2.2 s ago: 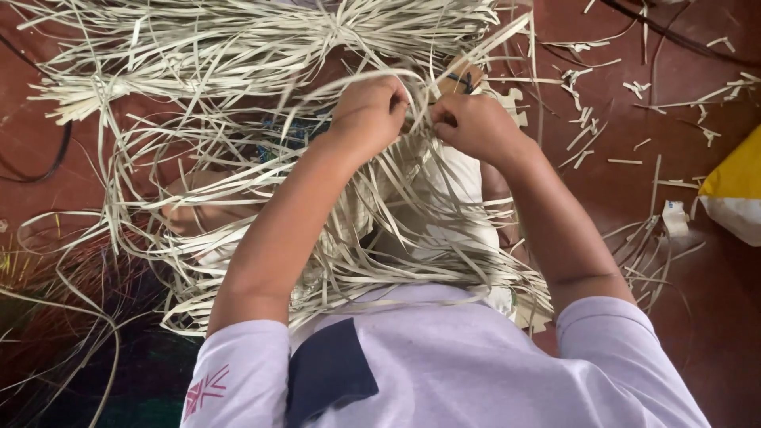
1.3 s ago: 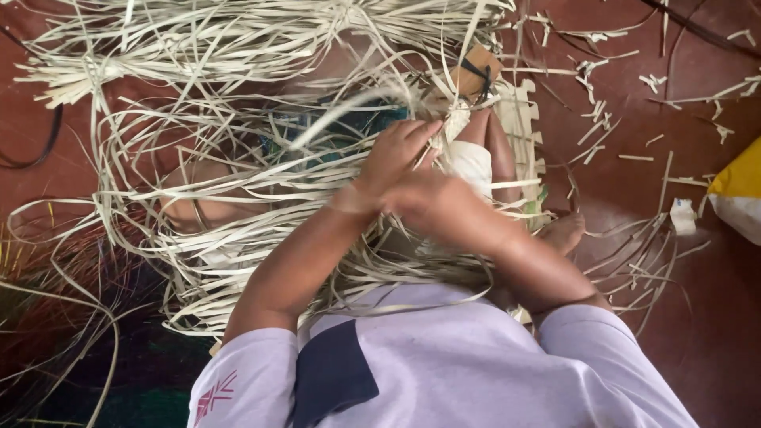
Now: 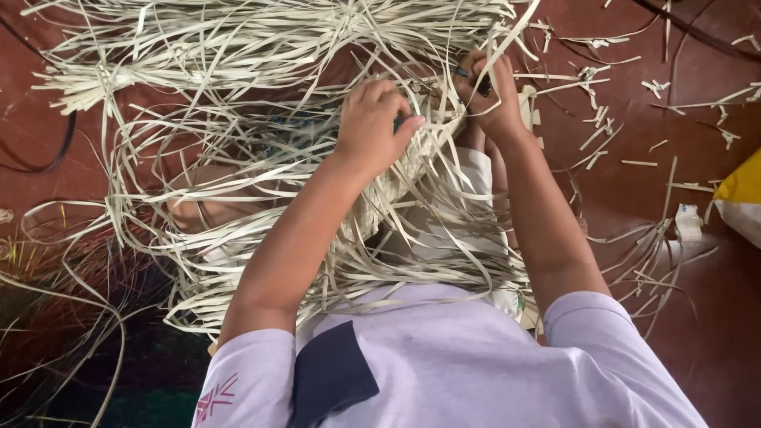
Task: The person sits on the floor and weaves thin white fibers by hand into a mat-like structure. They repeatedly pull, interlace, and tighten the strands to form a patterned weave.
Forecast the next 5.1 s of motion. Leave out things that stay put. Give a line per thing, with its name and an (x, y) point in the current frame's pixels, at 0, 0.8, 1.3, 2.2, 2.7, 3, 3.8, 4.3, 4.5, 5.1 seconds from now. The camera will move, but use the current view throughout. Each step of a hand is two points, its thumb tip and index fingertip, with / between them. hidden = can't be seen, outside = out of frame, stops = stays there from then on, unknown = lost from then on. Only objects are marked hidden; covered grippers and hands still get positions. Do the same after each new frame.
woven white fiber mat with loose strands: (386, 190) (401, 205) (396, 205) (382, 209) stops
flat wooden slat: (471, 74) (486, 110) (467, 94) stops
black tie cord: (480, 81) (495, 110) (474, 104) stops
left hand: (424, 121)/(409, 119) (415, 153)/(408, 167) (408, 154)/(410, 155) (403, 152)/(401, 149) (401, 149)/(402, 156) (401, 153)/(404, 155) (408, 153)/(409, 156) (413, 152)/(409, 159) (412, 152)/(407, 153) (413, 155)/(413, 152)
right hand: (464, 89)/(480, 82) (479, 130)/(497, 118) (510, 137)/(535, 119) (408, 133)/(406, 133) (406, 191)/(413, 183) (439, 171)/(434, 170) (414, 190)/(413, 182) (452, 86)/(443, 90) (420, 129)/(425, 136) (430, 182)/(440, 168)

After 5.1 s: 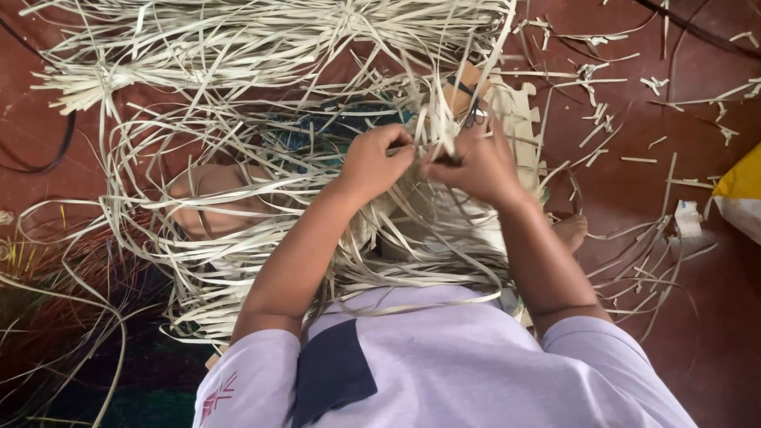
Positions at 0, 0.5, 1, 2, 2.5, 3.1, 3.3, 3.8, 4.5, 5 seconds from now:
woven white fiber mat with loose strands: (380, 209) (390, 207) (389, 204) (390, 202) (390, 200) (390, 196) stops
left hand: (415, 150)/(414, 148) (421, 145)/(412, 158) (417, 149)/(411, 148) (432, 147)/(421, 158) (420, 133)/(412, 140) (436, 139)/(428, 150) (428, 134)/(411, 146) (430, 134)/(410, 149) (432, 128)/(414, 149) (427, 138)/(414, 141)
right hand: (432, 178)/(441, 164) (470, 141)/(472, 136) (438, 123)/(434, 131) (413, 180)/(422, 177) (420, 168)/(422, 175) (472, 103)/(466, 105) (440, 133)/(445, 133) (444, 152)/(452, 147) (465, 141)/(464, 141) (458, 112)/(460, 111)

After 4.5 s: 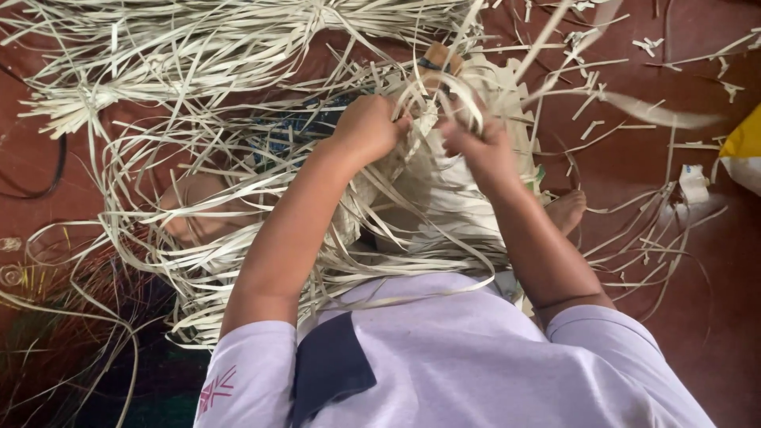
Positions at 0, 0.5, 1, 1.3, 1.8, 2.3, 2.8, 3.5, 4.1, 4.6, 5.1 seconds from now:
woven white fiber mat with loose strands: (376, 188) (373, 187) (374, 183) (373, 185) (375, 186) (374, 177) (365, 177) (343, 192) (340, 204) (327, 219) (344, 206)
flat wooden slat: (436, 65) (436, 65) (436, 65) (436, 65) (436, 65) (436, 65) (436, 65) (436, 65) (408, 72) (413, 72) (422, 85)
black tie cord: (433, 65) (433, 65) (433, 65) (433, 65) (433, 65) (433, 65) (433, 65) (433, 65) (420, 81) (413, 96) (415, 106)
left hand: (407, 117)/(390, 141) (404, 128)/(393, 132) (396, 119)/(393, 137) (410, 118)/(390, 138) (414, 117)/(400, 136) (408, 100)/(403, 102) (421, 71)/(420, 71) (231, 78)/(261, 100) (346, 157)/(359, 153) (327, 172)/(356, 166) (349, 166)/(374, 162)
right hand: (439, 127)/(439, 127) (431, 98)/(433, 97) (430, 92)/(434, 96) (408, 155)/(415, 153) (551, 117)/(538, 101) (566, 116)/(620, 70) (410, 162)/(420, 127) (429, 164)/(452, 127) (454, 245)/(461, 188) (506, 281)/(502, 248) (541, 298)/(535, 242)

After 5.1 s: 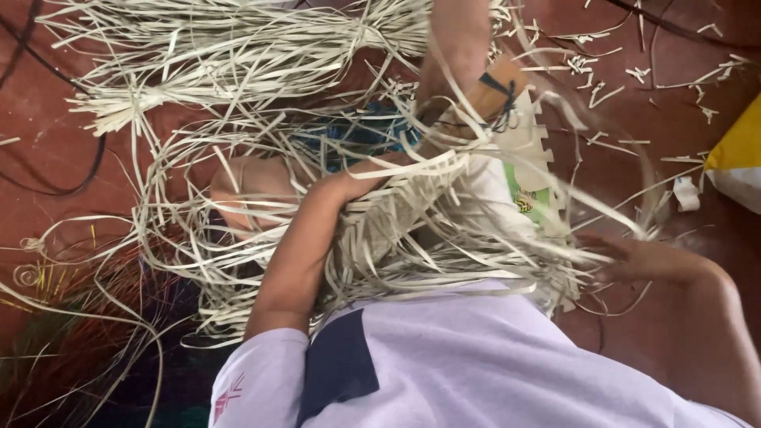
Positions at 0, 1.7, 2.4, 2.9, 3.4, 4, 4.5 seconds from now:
woven white fiber mat with loose strands: (404, 204) (446, 223) (462, 227) stops
flat wooden slat: (493, 92) (507, 111) (514, 114) stops
black tie cord: (505, 102) (537, 108) (548, 100) (548, 100) (549, 97) (530, 103) (536, 113)
left hand: (413, 167)/(430, 165) (487, 179)/(492, 149) (490, 178)/(493, 159) (486, 183)/(481, 183) (486, 183)/(483, 180) stops

